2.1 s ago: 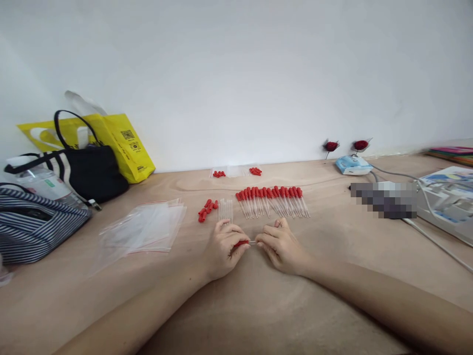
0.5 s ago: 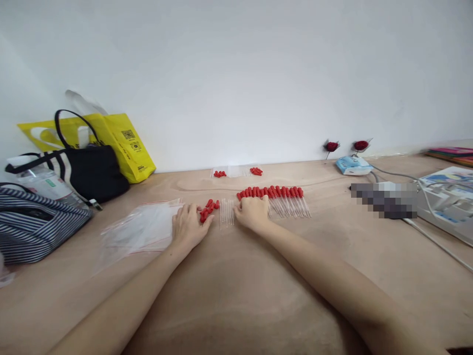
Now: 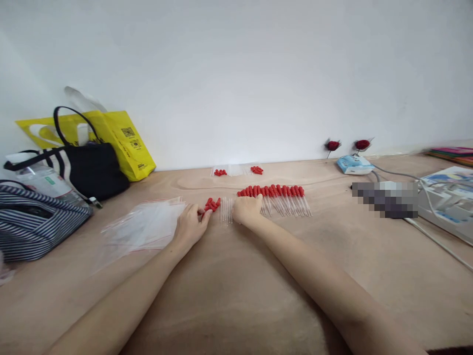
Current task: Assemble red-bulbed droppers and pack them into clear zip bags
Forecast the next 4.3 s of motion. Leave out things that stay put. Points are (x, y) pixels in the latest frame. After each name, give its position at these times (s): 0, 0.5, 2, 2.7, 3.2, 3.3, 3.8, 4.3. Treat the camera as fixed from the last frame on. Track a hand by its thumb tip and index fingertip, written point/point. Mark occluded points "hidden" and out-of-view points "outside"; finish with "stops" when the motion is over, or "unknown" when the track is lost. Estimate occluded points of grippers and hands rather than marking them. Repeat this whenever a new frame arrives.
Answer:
red rubber bulb: (201, 212) (239, 233) (241, 237) (241, 239) (245, 243) (244, 242) (242, 197) (235, 195)
clear glass dropper tube: (234, 210) (258, 219) (255, 235) (253, 238) (255, 242) (255, 241) (251, 209) hidden
left hand: (209, 211)/(203, 216) (236, 232)/(241, 229) (245, 236)/(247, 237) (244, 239)/(247, 244) (247, 243)/(249, 247) (247, 241)/(249, 245) (220, 216)/(220, 204) (208, 216)/(207, 212)
right hand: (237, 209)/(238, 212) (269, 220)/(266, 222) (268, 239)/(258, 235) (263, 240)/(256, 242) (260, 242)/(255, 246) (259, 239)/(255, 244) (255, 210)/(253, 203) (235, 205)/(236, 202)

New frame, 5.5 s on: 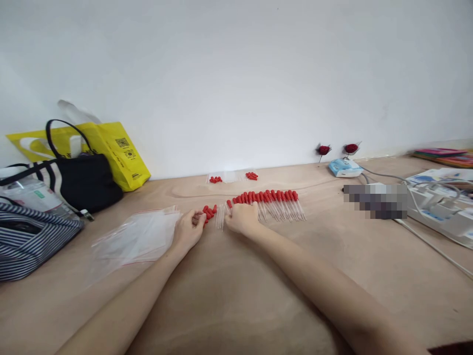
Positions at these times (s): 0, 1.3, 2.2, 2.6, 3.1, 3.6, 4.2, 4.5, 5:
red rubber bulb: (202, 217) (241, 244) (233, 238) (238, 247) (238, 244) (237, 202) (232, 203) stops
clear glass dropper tube: (225, 217) (258, 239) (248, 242) (252, 244) (250, 244) (246, 213) hidden hidden hidden
red rubber bulb: hidden (205, 220) (205, 220) (205, 220) (205, 220) (205, 220) (204, 219) (204, 217) (194, 217)
left hand: (204, 215)/(204, 216) (242, 245)/(244, 243) (239, 239)/(240, 241) (243, 247)/(244, 251) (243, 245)/(245, 248) (204, 218)/(204, 211) (209, 222)/(208, 219) (208, 221)/(206, 220) (197, 220)/(198, 210)
right hand: (229, 215)/(234, 218) (268, 241)/(264, 243) (259, 249)/(254, 252) (263, 244)/(257, 248) (257, 245)/(254, 248) (247, 215)/(245, 209) (233, 210)/(235, 211) (230, 214)/(233, 216) (231, 218)/(232, 220)

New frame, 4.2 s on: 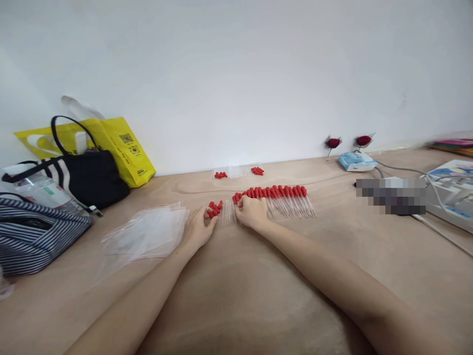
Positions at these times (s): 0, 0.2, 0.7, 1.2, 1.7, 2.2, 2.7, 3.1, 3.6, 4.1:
red rubber bulb: (210, 215) (210, 213) (200, 213) (238, 233) (244, 242) (248, 236) (245, 235) (248, 244) (248, 247) (249, 250)
clear glass dropper tube: (234, 213) (234, 213) (231, 213) (268, 233) (265, 239) (266, 232) (259, 237) (260, 243) (260, 246) (260, 249)
left hand: (215, 217)/(213, 214) (214, 217)/(212, 216) (202, 216)/(203, 205) (240, 235)/(239, 234) (246, 245)/(251, 237) (247, 237)/(252, 238) (247, 236)/(250, 239) (249, 244)/(252, 249) (250, 247)/(252, 250) (253, 250)/(254, 253)
right hand: (239, 206)/(241, 207) (236, 209)/(239, 212) (237, 214)/(237, 216) (281, 235)/(277, 236) (273, 240)/(269, 236) (275, 233)/(274, 236) (267, 244)/(263, 244) (270, 243)/(264, 246) (268, 245)/(265, 248) (264, 245)/(266, 256)

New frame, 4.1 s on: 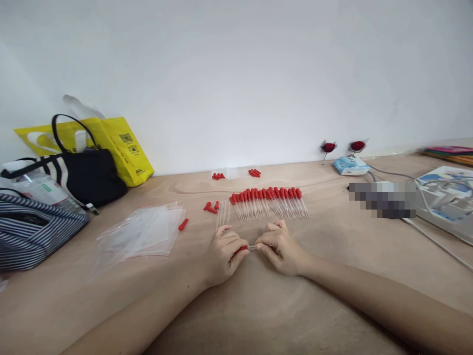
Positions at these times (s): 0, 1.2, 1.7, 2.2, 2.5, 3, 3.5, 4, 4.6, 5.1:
red rubber bulb: (242, 248) (235, 198) (232, 199) hidden hidden hidden hidden hidden hidden hidden
clear glass dropper tube: (253, 248) (240, 207) hidden hidden hidden hidden hidden hidden hidden hidden
red rubber bulb: (183, 224) (184, 220) (182, 221) (212, 222) (237, 243) (238, 238) (235, 234) (234, 239) (240, 246) (243, 241)
clear glass dropper tube: (228, 211) (228, 211) (226, 213) (247, 221) (263, 228) (252, 235) (250, 235) (249, 239) (252, 244) (254, 241)
left hand: (246, 249)/(248, 252) (192, 222)/(188, 220) (179, 224)/(182, 220) (213, 224)/(219, 223) (241, 243)/(243, 244) (240, 240)/(242, 241) (239, 235)/(241, 237) (242, 240)/(243, 243) (246, 246)/(247, 251) (242, 241)/(247, 244)
right hand: (258, 245)/(259, 256) (239, 204)/(240, 204) (228, 209)/(233, 213) (244, 210)/(244, 210) (274, 233)/(264, 229) (262, 238)/(256, 238) (258, 244)/(251, 242) (263, 243)/(252, 245) (258, 244)/(253, 249) (258, 243)/(255, 242)

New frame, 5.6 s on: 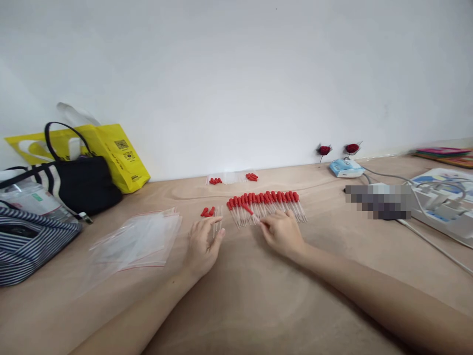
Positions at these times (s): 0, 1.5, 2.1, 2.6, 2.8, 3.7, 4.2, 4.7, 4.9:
red rubber bulb: (209, 216) (208, 221) (234, 239) (238, 241) (236, 238) (241, 252) (235, 242) (227, 232) (221, 217)
clear glass dropper tube: (221, 216) (218, 219) (266, 229) (251, 239) (248, 240) (252, 250) (249, 244) (246, 237) (240, 239)
left hand: (221, 230)/(224, 221) (208, 219)/(211, 221) (232, 240)/(237, 237) (239, 242)/(244, 242) (238, 239)/(242, 240) (243, 252)/(246, 256) (241, 244)/(243, 244) (236, 231)/(234, 227) (226, 217)/(221, 213)
right hand: (261, 223)/(261, 227) (227, 210)/(227, 212) (276, 235)/(269, 235) (261, 244)/(258, 246) (259, 246)/(255, 248) (260, 249)/(257, 255) (256, 245)/(252, 249) (256, 246)/(257, 252) (252, 258)/(252, 253)

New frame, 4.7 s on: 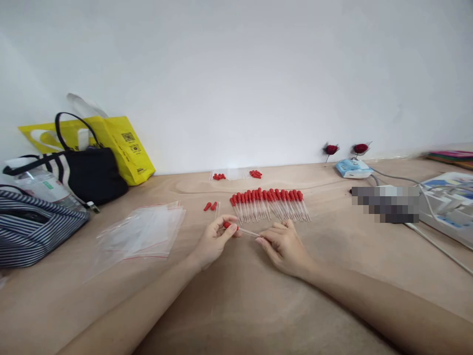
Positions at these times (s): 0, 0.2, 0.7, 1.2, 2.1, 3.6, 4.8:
red rubber bulb: (230, 227) (224, 212) (228, 200) stops
clear glass dropper tube: (249, 233) (243, 234) (231, 214) stops
red rubber bulb: (207, 206) (207, 206) (208, 204) (210, 203) (204, 214) (216, 204) (231, 240)
clear glass dropper tube: (219, 210) (219, 210) (219, 210) (219, 210) (225, 224) (265, 231) (263, 233)
left hand: (238, 226)/(237, 222) (229, 212)/(224, 207) (234, 196)/(230, 195) (216, 205)/(213, 204) (215, 214)/(211, 215) (216, 200)/(218, 204) (235, 244)/(239, 236)
right hand: (258, 242)/(258, 248) (254, 253)/(253, 248) (267, 243)/(263, 243) (258, 242)/(257, 246) (216, 231)/(229, 227) (274, 231)/(275, 233) (271, 230)/(269, 234)

